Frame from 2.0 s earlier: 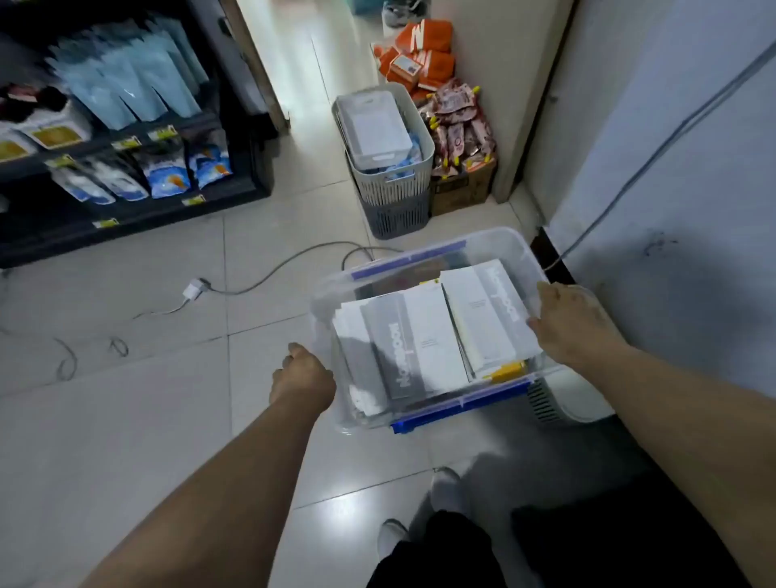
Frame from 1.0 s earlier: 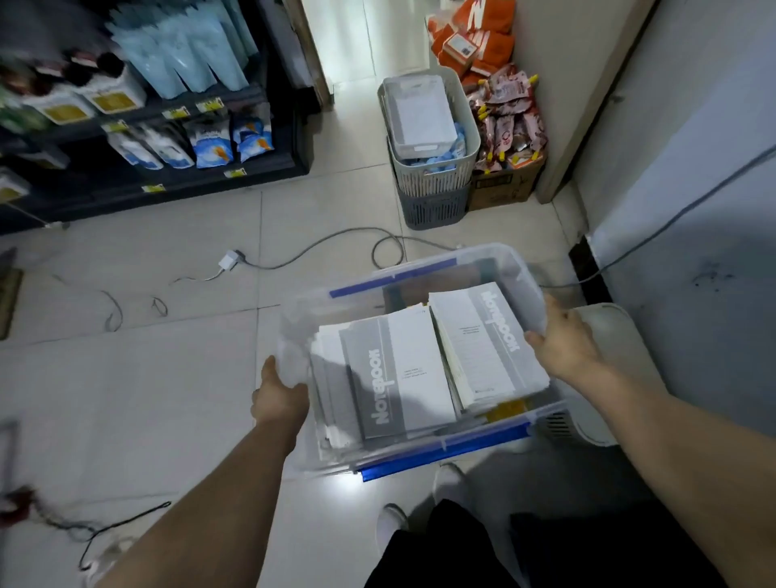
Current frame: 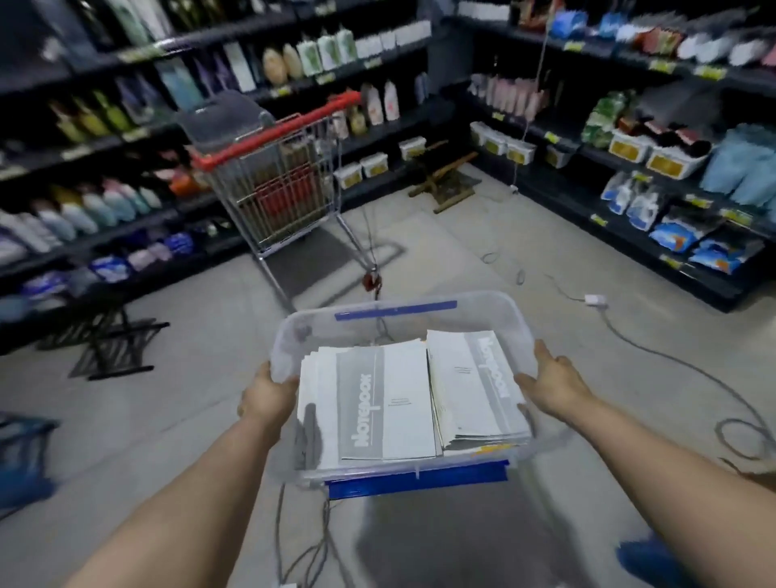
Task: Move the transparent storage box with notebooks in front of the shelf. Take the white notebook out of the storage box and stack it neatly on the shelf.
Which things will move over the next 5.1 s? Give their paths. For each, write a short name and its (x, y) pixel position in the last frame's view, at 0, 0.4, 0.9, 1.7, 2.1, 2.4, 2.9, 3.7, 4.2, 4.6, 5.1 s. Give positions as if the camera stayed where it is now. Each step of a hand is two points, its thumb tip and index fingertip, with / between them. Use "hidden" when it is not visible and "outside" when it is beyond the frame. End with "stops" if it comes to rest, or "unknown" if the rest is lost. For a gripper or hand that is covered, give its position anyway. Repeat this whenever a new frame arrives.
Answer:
transparent storage box with blue latches: (406, 390) (223, 425) (54, 428) outside outside outside outside stops
bunch of white notebooks with grey stripe: (386, 400) (202, 448) (36, 458) outside outside outside outside outside outside outside outside
bunch of white notebooks with grey stripe: (477, 386) (296, 383) (128, 365) outside outside outside outside outside outside outside outside
left hand: (294, 370)/(279, 367) (69, 482)/(59, 490) outside outside outside outside outside outside outside outside outside
right hand: (516, 372)/(541, 339) (305, 354)/(318, 320) (123, 328)/(130, 299) outside outside outside outside outside outside outside outside

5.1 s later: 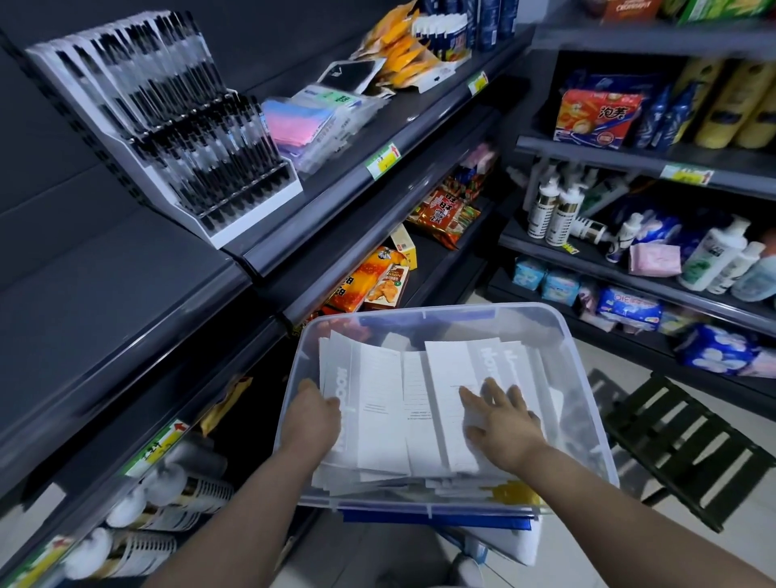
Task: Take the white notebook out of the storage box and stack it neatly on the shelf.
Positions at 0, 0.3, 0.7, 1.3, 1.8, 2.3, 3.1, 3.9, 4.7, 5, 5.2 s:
bunch of white notebooks with grey stripe: (364, 406) (370, 408) (376, 407) (321, 359) (109, 337) (66, 293) outside hidden hidden hidden hidden
bunch of white notebooks with grey stripe: (480, 405) (479, 409) (487, 403) (442, 359) (316, 320) (221, 306) (109, 289) (107, 298) stops
left hand: (328, 397)/(321, 398) (334, 399)/(326, 399) (341, 396)/(334, 395) (279, 359)/(273, 357) (37, 359)/(31, 360) (17, 316)/(18, 318) outside (218, 266)/(224, 240) (373, 403)/(370, 386) (356, 422)/(351, 414) (364, 426)/(357, 418)
right hand: (471, 423)/(464, 383) (480, 435)/(514, 389) (530, 418)/(537, 351) (486, 361)/(492, 301) (351, 312)/(342, 249) (258, 295)/(239, 229) (116, 265)/(119, 224) (347, 310)/(335, 290) (476, 426)/(477, 381) (455, 432)/(452, 391) (471, 422)/(472, 377)

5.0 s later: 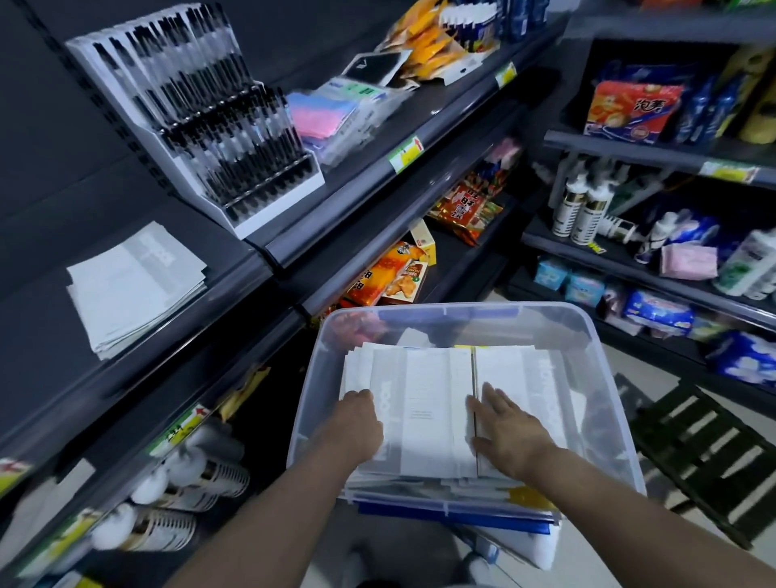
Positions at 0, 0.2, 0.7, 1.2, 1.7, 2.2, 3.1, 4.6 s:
bunch of white notebooks with grey stripe: (415, 412) (415, 412) (433, 407) (437, 410) (413, 406) (383, 400) (351, 362) (97, 274)
bunch of white notebooks with grey stripe: (521, 410) (521, 410) (521, 410) (521, 410) (520, 415) (495, 420) (467, 379) (250, 271)
left hand: (372, 415)/(366, 407) (379, 420)/(372, 412) (420, 418)/(383, 397) (406, 407)/(380, 382) (386, 388)/(380, 350) (360, 377)/(356, 339) (312, 364)/(300, 311) (64, 294)/(50, 257)
right hand: (471, 431)/(469, 389) (488, 422)/(491, 376) (517, 445)/(508, 397) (519, 448)/(509, 395) (517, 439)/(525, 385) (494, 446)/(522, 386) (502, 388)/(505, 323) (250, 263)/(240, 201)

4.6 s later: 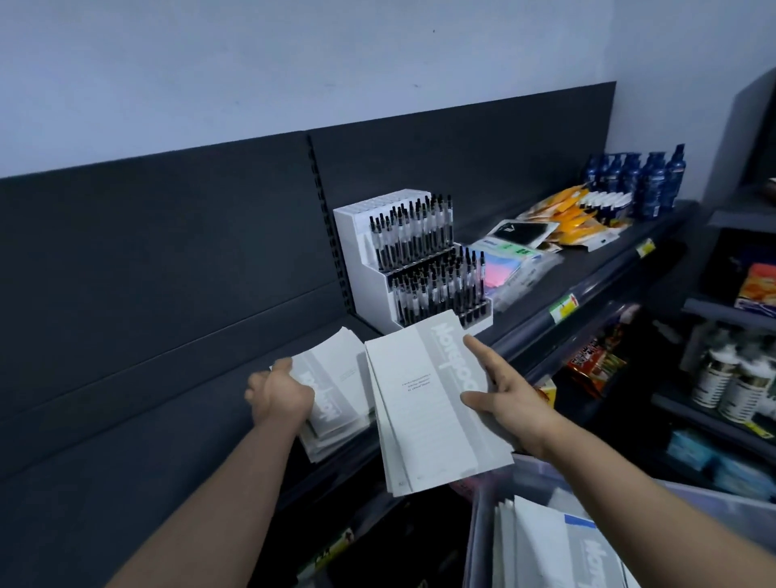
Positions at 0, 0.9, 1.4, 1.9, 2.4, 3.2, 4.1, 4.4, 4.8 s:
bunch of white notebooks with grey stripe: (436, 400) (340, 381) (327, 374) stops
bunch of white notebooks with grey stripe: hidden hidden outside outside outside outside outside (558, 576) (460, 540)
left hand: (293, 393)/(285, 359) (257, 384)/(246, 353) (405, 368)/(401, 341) (576, 502)/(567, 477) (564, 576)/(548, 537) outside outside/(658, 545) (583, 557)/(554, 486) (462, 531)/(441, 460)
right hand: (468, 400)/(462, 343) (348, 357)/(347, 345) (476, 396)/(471, 360) outside/(719, 542) outside outside outside outside outside

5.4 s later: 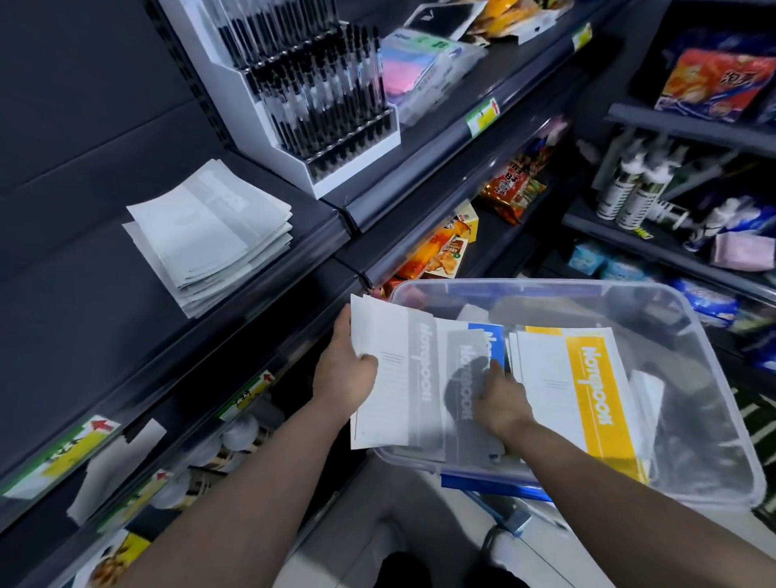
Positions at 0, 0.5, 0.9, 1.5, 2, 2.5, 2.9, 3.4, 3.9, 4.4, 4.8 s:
bunch of white notebooks with grey stripe: (395, 373) (385, 375) (381, 376) (392, 364) (380, 256) (209, 220) (192, 203) (160, 235) hidden hidden hidden
bunch of white notebooks with grey stripe: (461, 393) (449, 391) (439, 392) (477, 386) (520, 306) (442, 206) (383, 184) (207, 156) (212, 216) (217, 220) (217, 220)
left hand: (366, 360)/(362, 298) (351, 361)/(351, 301) (349, 363)/(339, 302) (362, 348)/(347, 289) (337, 255)/(313, 187) (136, 233)/(87, 182) (122, 221)/(98, 188) (76, 214)/(32, 184) (44, 226)/(22, 189) (156, 200)/(156, 154) (400, 252)/(408, 221)
right hand: (481, 398)/(492, 369) (457, 393)/(482, 378) (449, 399)/(469, 389) (505, 387)/(507, 337) (565, 321)/(569, 254) (483, 229)/(506, 150) (422, 199)/(444, 127) (258, 145)/(244, 69) (220, 182)/(221, 156) (299, 198)/(269, 160) (527, 284)/(508, 240)

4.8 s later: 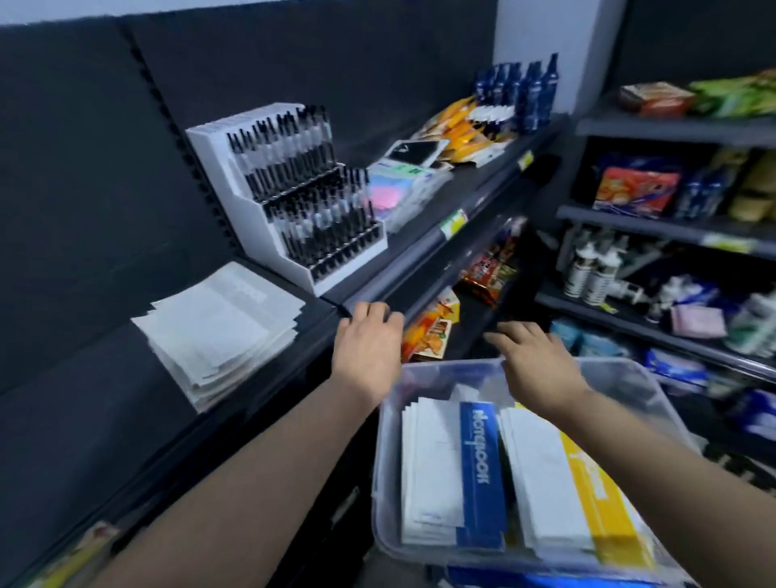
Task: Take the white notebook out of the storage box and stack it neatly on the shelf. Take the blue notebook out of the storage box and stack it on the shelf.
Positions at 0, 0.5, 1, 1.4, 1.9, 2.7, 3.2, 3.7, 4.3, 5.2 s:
bunch of notebooks with blue stripe: (456, 470) (456, 470) (456, 470) (473, 466) (468, 469) (470, 426) (455, 392) (248, 372) (68, 448) (66, 459)
left hand: (393, 343)/(397, 315) (455, 441)/(458, 421) (433, 484)/(413, 453) (446, 488)/(421, 447) (433, 487)/(409, 458) (453, 423)/(442, 390) (418, 393)/(409, 354) (197, 392)/(179, 344) (14, 462)/(23, 444) (320, 381)/(320, 342)
right hand: (504, 365)/(484, 327) (606, 473)/(579, 441) (535, 482)/(507, 437) (518, 503)/(495, 461) (509, 513)/(490, 467) (510, 452)/(506, 403) (488, 403)/(488, 358) (367, 376)/(345, 357) (257, 400)/(224, 363) (471, 430)/(444, 392)

